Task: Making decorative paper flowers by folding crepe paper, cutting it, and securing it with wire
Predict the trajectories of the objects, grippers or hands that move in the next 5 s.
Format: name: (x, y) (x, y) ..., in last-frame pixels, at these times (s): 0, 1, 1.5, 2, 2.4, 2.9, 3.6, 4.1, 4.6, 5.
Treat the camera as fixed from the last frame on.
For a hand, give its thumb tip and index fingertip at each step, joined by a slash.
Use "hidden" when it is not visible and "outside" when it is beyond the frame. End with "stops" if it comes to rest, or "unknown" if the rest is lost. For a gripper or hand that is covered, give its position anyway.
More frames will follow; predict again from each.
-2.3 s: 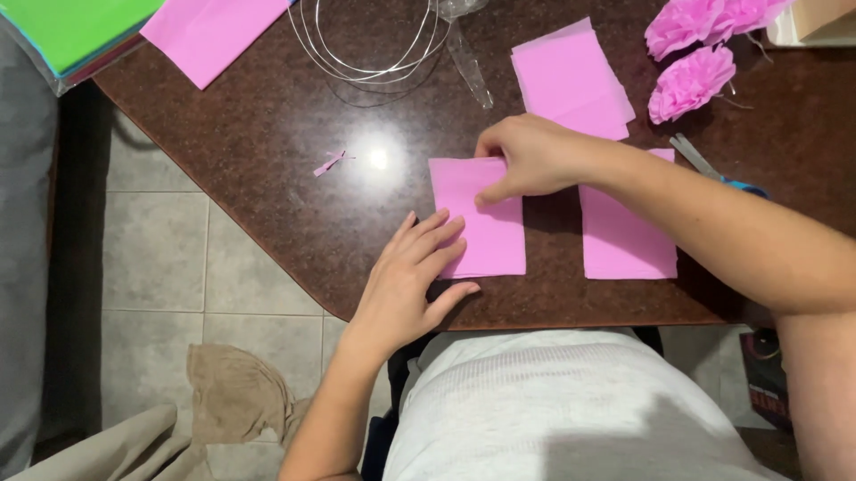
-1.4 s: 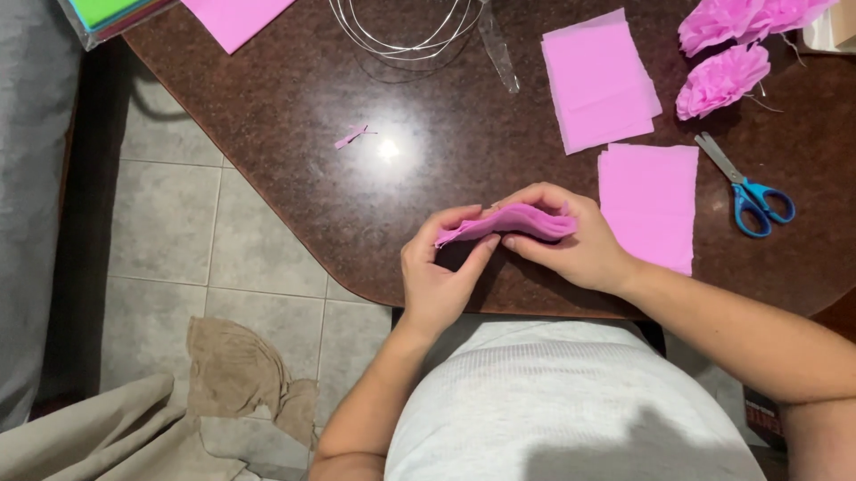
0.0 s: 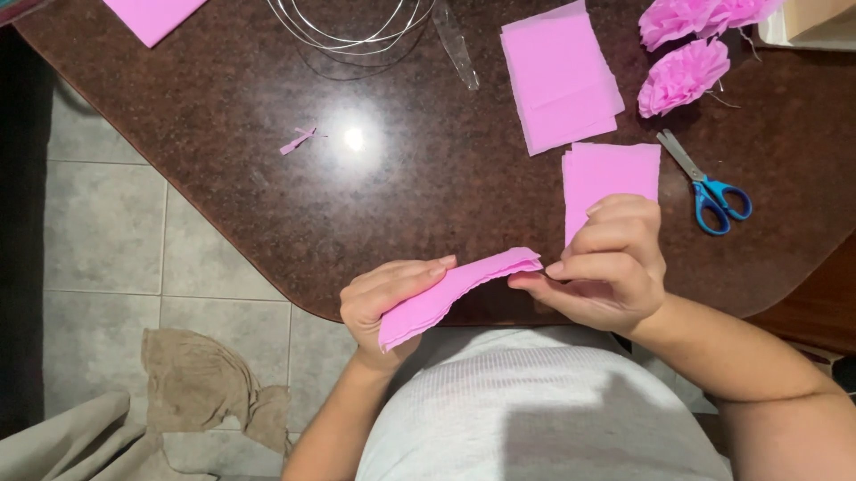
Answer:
stack of pink crepe paper sheets: (457, 286) (460, 283) (455, 279) (459, 279) (454, 278) (454, 274) stops
left hand: (445, 301)/(447, 280) (449, 304)/(446, 279) (441, 299)/(442, 273) (448, 300)/(446, 275) (444, 295)/(442, 271) (443, 296)/(441, 271) (434, 286)/(436, 267) stops
right hand: (516, 269)/(554, 270) (526, 258)/(539, 269) (520, 274)/(521, 286) (512, 263)/(514, 267) (515, 267)/(510, 272) (506, 265)/(511, 256) (512, 274)/(517, 272) stops

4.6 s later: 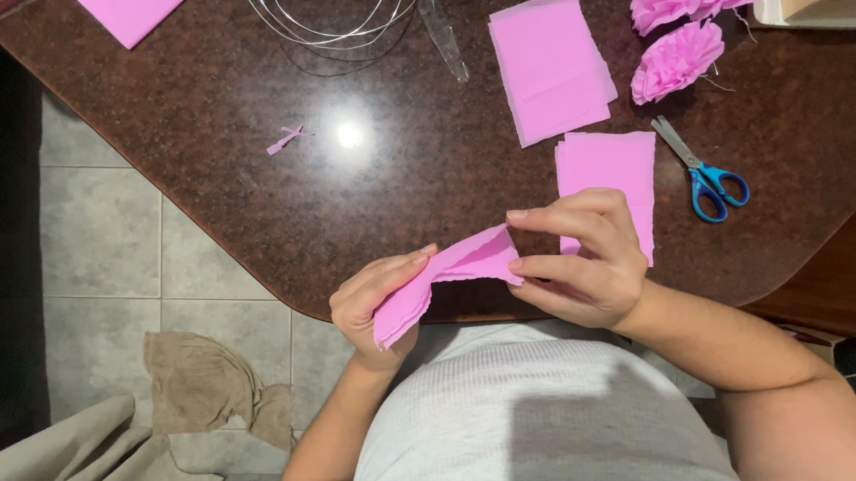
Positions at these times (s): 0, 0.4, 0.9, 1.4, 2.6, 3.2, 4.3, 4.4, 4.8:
stack of pink crepe paper sheets: (441, 270) (442, 270) (446, 280) (444, 278) (411, 180) stops
stack of pink crepe paper sheets: (606, 179) (606, 179) (606, 179) (606, 179) (599, 235) (597, 244) (573, 281) (574, 281) (567, 284)
left hand: (428, 285)/(430, 264) (428, 284)/(430, 265) (436, 304)/(430, 277) (425, 309)/(427, 275) (527, 295)/(491, 217) (551, 269)/(534, 204) (561, 261)/(571, 238) (556, 256)/(568, 237) (552, 257)/(570, 224)
right hand: (506, 272)/(509, 265) (509, 272)/(515, 268) (502, 285)/(509, 281) (482, 269)/(498, 218) (600, 235)/(611, 211) (578, 268)/(598, 229) (568, 266)/(571, 244) (578, 252)/(598, 224) (573, 248)/(586, 229)

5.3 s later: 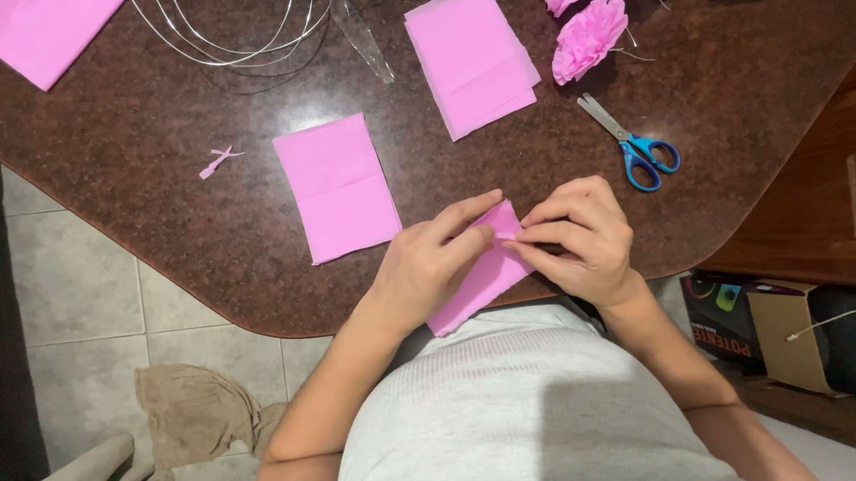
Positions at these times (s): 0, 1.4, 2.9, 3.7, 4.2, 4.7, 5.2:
stack of pink crepe paper sheets: (486, 267) (488, 268) (490, 273) (491, 272) (490, 273) (489, 275) (494, 251)
left hand: (486, 238)/(488, 238) (491, 243)/(496, 243) (503, 255)/(497, 255) (498, 252)/(490, 254) (496, 249)/(488, 253) (496, 251)/(489, 254) (488, 224)/(452, 158)
right hand: (510, 233)/(517, 236) (510, 246)/(522, 252) (511, 238)/(521, 234) (516, 237)/(524, 235) (524, 231)/(536, 222) (518, 242)/(531, 230) (522, 226)/(521, 173)

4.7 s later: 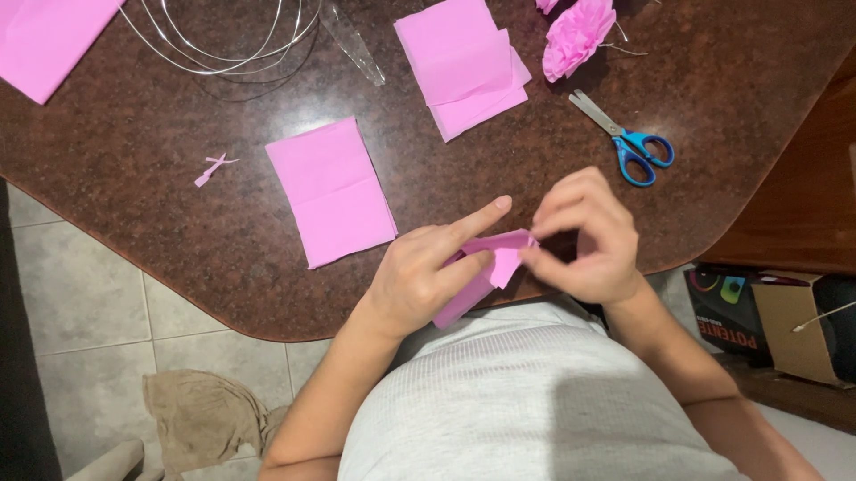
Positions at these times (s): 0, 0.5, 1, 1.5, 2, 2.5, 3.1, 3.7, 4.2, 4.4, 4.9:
stack of pink crepe paper sheets: (483, 275) (488, 250) (508, 231) (488, 207) (436, 73) stops
stack of pink crepe paper sheets: (461, 67) (461, 67) (458, 64) (447, 37) (526, 168) (500, 236) (493, 225) (498, 247) (493, 235) stops
left hand: (489, 251)/(482, 255) (481, 225)/(441, 160) (508, 263)/(500, 246) (474, 235)/(482, 211) (488, 237)/(508, 140) (468, 240)/(458, 226) (459, 232)/(449, 207) (463, 243)/(462, 222) (467, 245)/(454, 214) (457, 242)/(453, 212) (466, 248)/(462, 205)
right hand: (512, 242)/(525, 230) (516, 225)/(514, 172) (487, 110)/(469, 34) (455, 62)/(444, 24) (510, 175)/(519, 134) (571, 198)/(587, 183) (538, 216)/(545, 217) (487, 230)/(488, 203) (471, 207)/(482, 199) (478, 227)/(466, 185) (514, 238)/(513, 188)

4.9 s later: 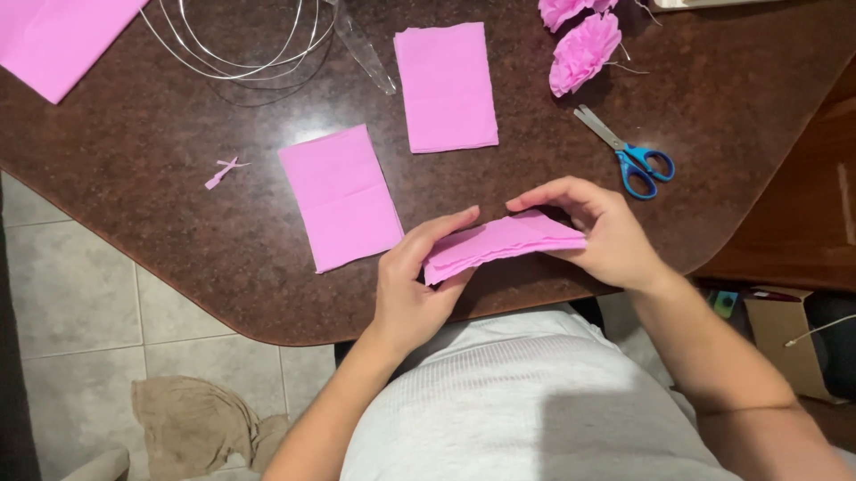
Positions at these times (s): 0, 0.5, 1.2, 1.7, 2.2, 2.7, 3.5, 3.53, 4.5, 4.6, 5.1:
stack of pink crepe paper sheets: (504, 242) (511, 249) (512, 251) (515, 245) (488, 231) (493, 238) (492, 260) (494, 261) (488, 235) stops
left hand: (477, 258)/(476, 215) (502, 259)/(495, 232) (499, 256)/(495, 241) (433, 266)/(432, 255) (492, 305)/(488, 279) (436, 313)/(444, 280) (492, 330)/(495, 318) (491, 329)/(494, 320) (479, 288)/(459, 296) (477, 289)/(459, 294) (476, 288)/(468, 285)
right hand: (522, 249)/(522, 200) (514, 255)/(516, 214) (511, 254)/(517, 225) (516, 214)/(506, 190) (535, 277)/(526, 260) (606, 258)/(568, 235) (526, 321)/(528, 311) (527, 320)/(528, 315) (523, 276)/(528, 278) stops

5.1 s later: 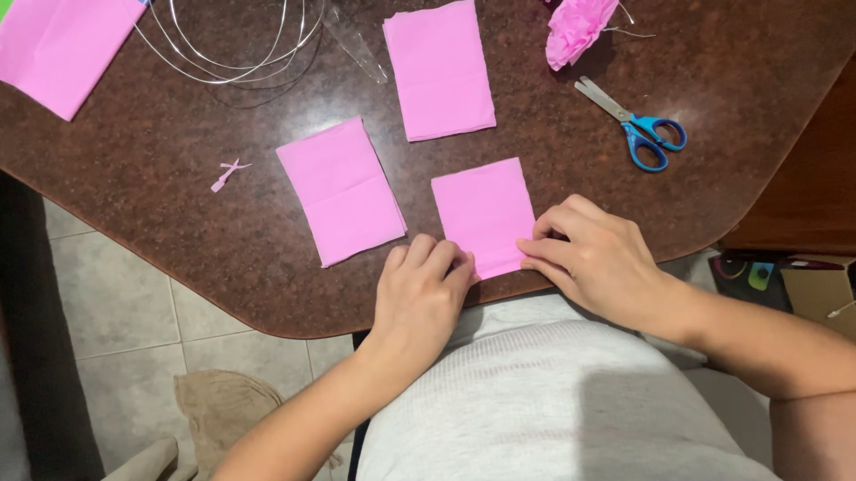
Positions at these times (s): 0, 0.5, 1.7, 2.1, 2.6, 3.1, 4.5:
left hand: (476, 272)/(468, 269) (471, 268)/(465, 276) (458, 255)/(455, 245) (477, 251)/(474, 245) (467, 251)/(459, 255) (469, 263)/(464, 262) (468, 247)/(458, 239)
right hand: (523, 255)/(529, 254) (526, 256)/(538, 257) (524, 244)/(528, 226) (516, 243)/(527, 238) (516, 241)/(524, 238) (519, 240)/(533, 248) (516, 226)/(527, 222)

